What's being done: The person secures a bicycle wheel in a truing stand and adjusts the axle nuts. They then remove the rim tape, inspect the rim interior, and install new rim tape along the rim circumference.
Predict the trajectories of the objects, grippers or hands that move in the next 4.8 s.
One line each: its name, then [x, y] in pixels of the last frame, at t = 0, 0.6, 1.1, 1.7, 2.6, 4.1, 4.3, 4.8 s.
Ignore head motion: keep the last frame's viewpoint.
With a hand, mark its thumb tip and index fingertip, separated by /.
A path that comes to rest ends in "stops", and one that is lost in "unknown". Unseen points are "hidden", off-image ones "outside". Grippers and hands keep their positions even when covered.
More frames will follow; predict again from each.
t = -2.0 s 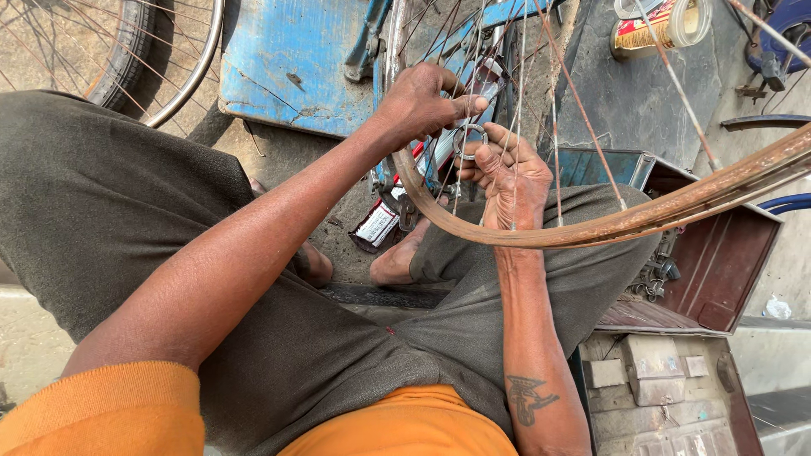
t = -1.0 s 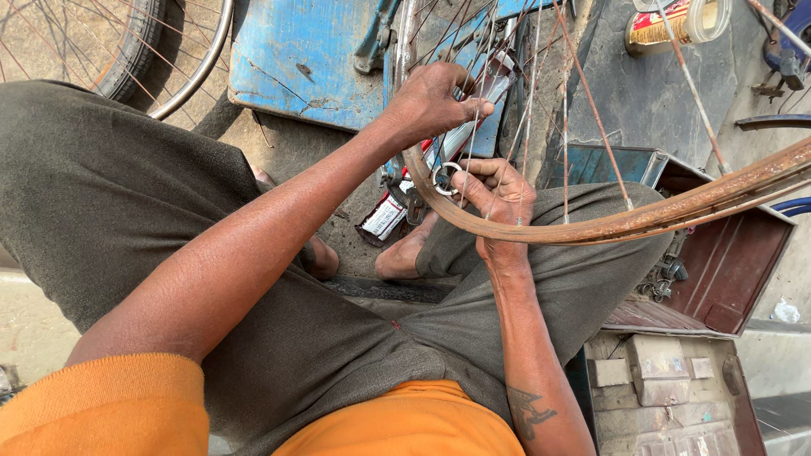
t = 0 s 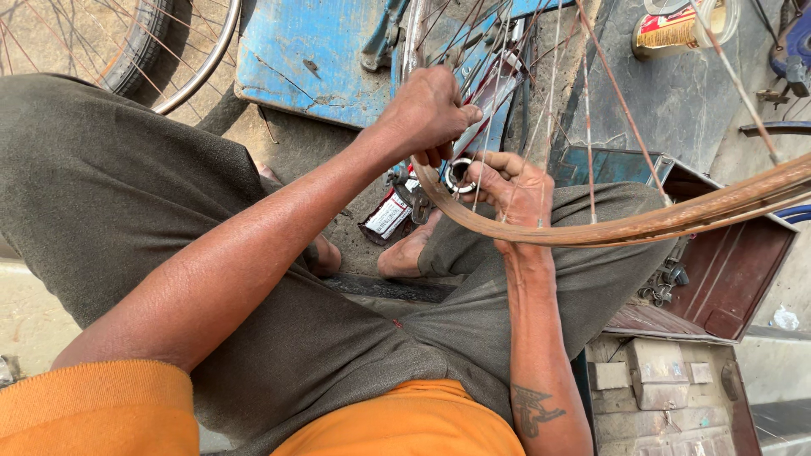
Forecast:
rusty spoked bicycle wheel: [583, 108] [585, 107] [585, 104] [582, 103] [587, 97] [594, 92] [590, 100] [578, 100]
left hand: [478, 108]/[455, 137] [479, 136]/[474, 147] [471, 164]/[466, 164] [469, 160]/[458, 163] [465, 159]/[448, 120] [507, 93]/[494, 81] [506, 95]/[493, 82] [491, 87]/[485, 79]
right hand: [479, 164]/[477, 155] [473, 164]/[477, 158] [468, 170]/[476, 163] [476, 171]/[477, 158] [467, 170]/[463, 178] [493, 179]/[469, 147] [494, 186]/[468, 154] [455, 159]/[455, 156]

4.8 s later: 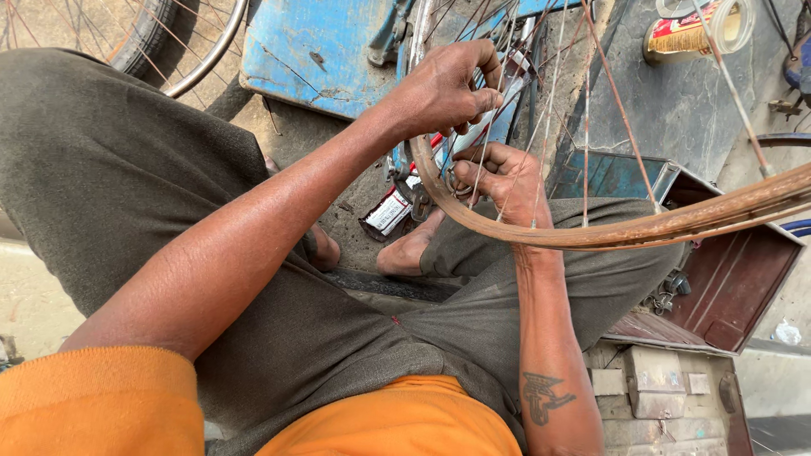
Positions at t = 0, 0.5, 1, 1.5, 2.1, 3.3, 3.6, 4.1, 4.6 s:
rusty spoked bicycle wheel: [583, 111] [587, 108] [597, 101] [588, 93] [588, 91] [617, 52] [630, 3] outside outside
round metal spoke wrench: [461, 181] [463, 178] [473, 180] [470, 179] [473, 173] [462, 169] [465, 162] [472, 149] [462, 150]
left hand: [497, 95]/[491, 87] [478, 120]/[471, 126] [476, 162]/[483, 163] [484, 169]/[480, 167] [487, 154]/[475, 156] [479, 156]/[484, 155] [484, 152]/[465, 134] [483, 149]/[495, 143] [488, 138]/[478, 138]
right hand: [458, 165]/[459, 162] [476, 180]/[472, 160] [491, 185]/[481, 173] [497, 184]/[478, 168] [490, 173]/[478, 153] [485, 164]/[471, 139] [481, 171]/[476, 142] [494, 153]/[472, 130] [488, 151]/[471, 133]

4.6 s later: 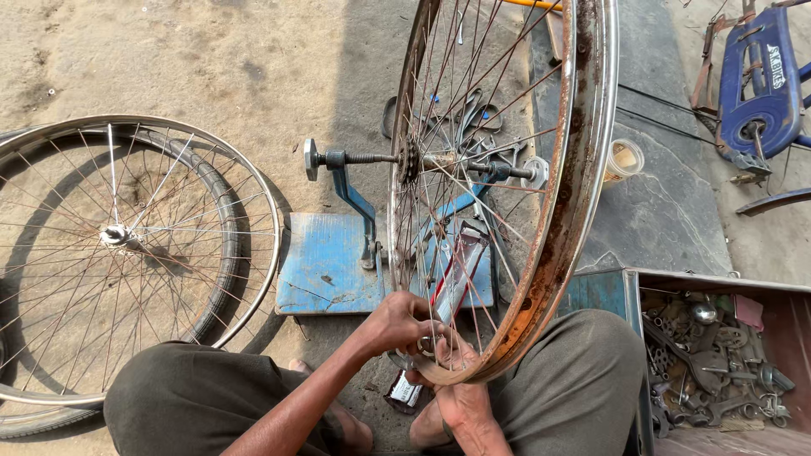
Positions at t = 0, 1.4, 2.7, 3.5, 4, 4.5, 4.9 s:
rusty spoked bicycle wheel: [501, 177] [479, 161] [461, 186] [506, 199] [502, 247] [511, 244] [511, 244]
round metal spoke wrench: [428, 343] hidden hidden [456, 355] stops
left hand: [441, 330]/[438, 329] [431, 299]/[400, 277] [463, 304]/[455, 284] [458, 312]/[445, 288] [393, 297]/[389, 319] [387, 302]/[395, 333] [380, 302]/[394, 329]
right hand: [444, 342]/[431, 327] [431, 351]/[426, 336] [472, 340]/[462, 322] [521, 327]/[509, 322] [606, 251]/[587, 231] [449, 441]/[445, 424] [443, 439]/[435, 422]

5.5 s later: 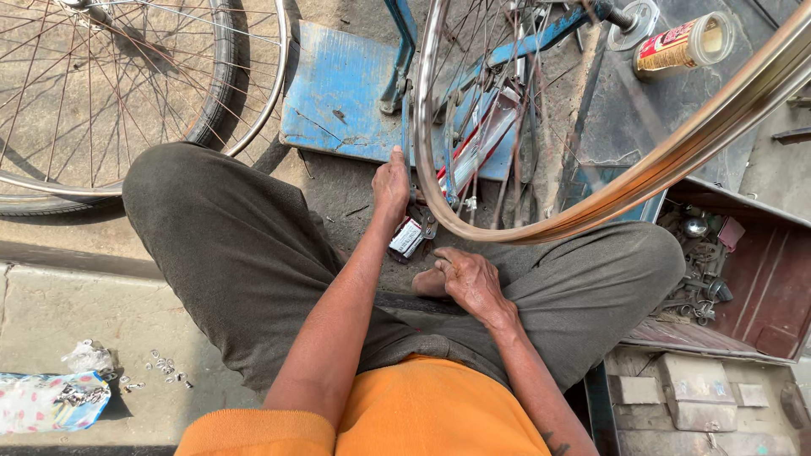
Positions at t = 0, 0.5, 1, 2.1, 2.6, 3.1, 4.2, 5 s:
rusty spoked bicycle wheel: [570, 89] [570, 89] [570, 89] [567, 112] [570, 90] [570, 90] [570, 90] [562, 102]
left hand: [394, 144]/[405, 177] [396, 147]/[406, 182] [398, 148]/[406, 179] [403, 149]/[409, 176] [403, 148]/[408, 171] [402, 149]/[405, 163] [417, 173]/[399, 163] [419, 175]/[401, 159]
right hand: [441, 264]/[437, 251] [457, 257]/[453, 243] [472, 259]/[473, 246] [717, 191]/[705, 152] [448, 269]/[446, 255] [447, 262]/[450, 249] [466, 248]/[464, 237] [662, 234]/[682, 176]

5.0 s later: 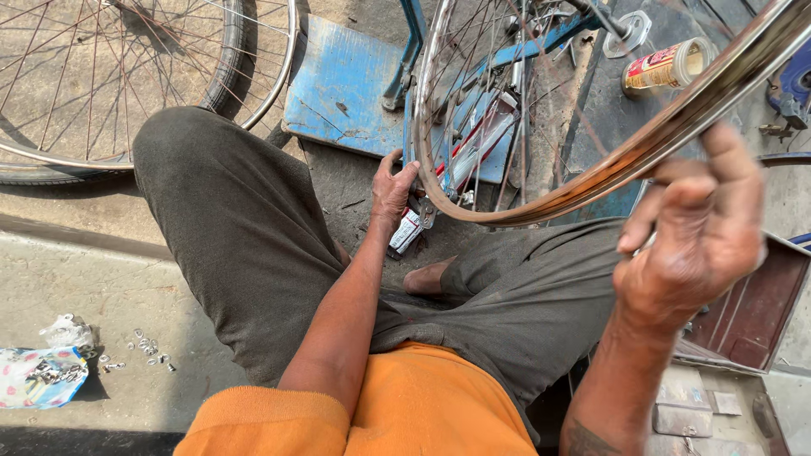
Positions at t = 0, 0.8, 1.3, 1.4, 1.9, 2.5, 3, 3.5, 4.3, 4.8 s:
rusty spoked bicycle wheel: [564, 86] [567, 78] [567, 77] [567, 76] [570, 73] [566, 61] [572, 56] [577, 44] outside outside
left hand: [419, 161]/[402, 147] [418, 162]/[403, 148] [417, 162]/[401, 148] [417, 163]/[401, 148] [419, 162]/[402, 147] [421, 165]/[400, 148] [420, 167]/[398, 152] [418, 166]/[400, 153] [423, 127]/[427, 148] [423, 131]/[418, 154]
right hand: [663, 184]/[680, 137] [456, 243]/[463, 224] [458, 233]/[479, 204] [457, 232]/[479, 200] [455, 224]/[474, 193] [453, 226]/[470, 197] [461, 229]/[480, 199] [588, 194]/[586, 169] [562, 159]/[569, 130] [577, 165]/[569, 150]

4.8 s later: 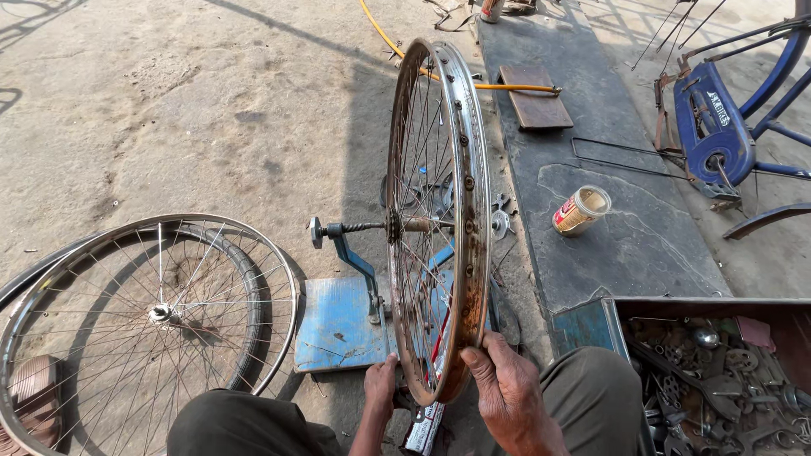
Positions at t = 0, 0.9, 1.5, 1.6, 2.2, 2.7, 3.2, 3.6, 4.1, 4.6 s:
rusty spoked bicycle wheel: [437, 224] [450, 245] [463, 274] [462, 275] [471, 272] stops
left hand: [395, 344]/[400, 363] [396, 353]/[399, 375] [397, 357]/[403, 373] [397, 356]/[403, 375] [391, 355]/[399, 377] [390, 355]/[401, 378] [390, 355]/[400, 380] [390, 354]/[401, 378] stops
right hand: [469, 352]/[466, 339] [470, 419]/[478, 382] [497, 342]/[501, 323] [500, 338]/[503, 329] [466, 450]/[460, 429] [462, 435]/[468, 422] [457, 429]/[463, 387] [450, 425]/[459, 385] [454, 420]/[460, 387] [458, 410]/[458, 404]

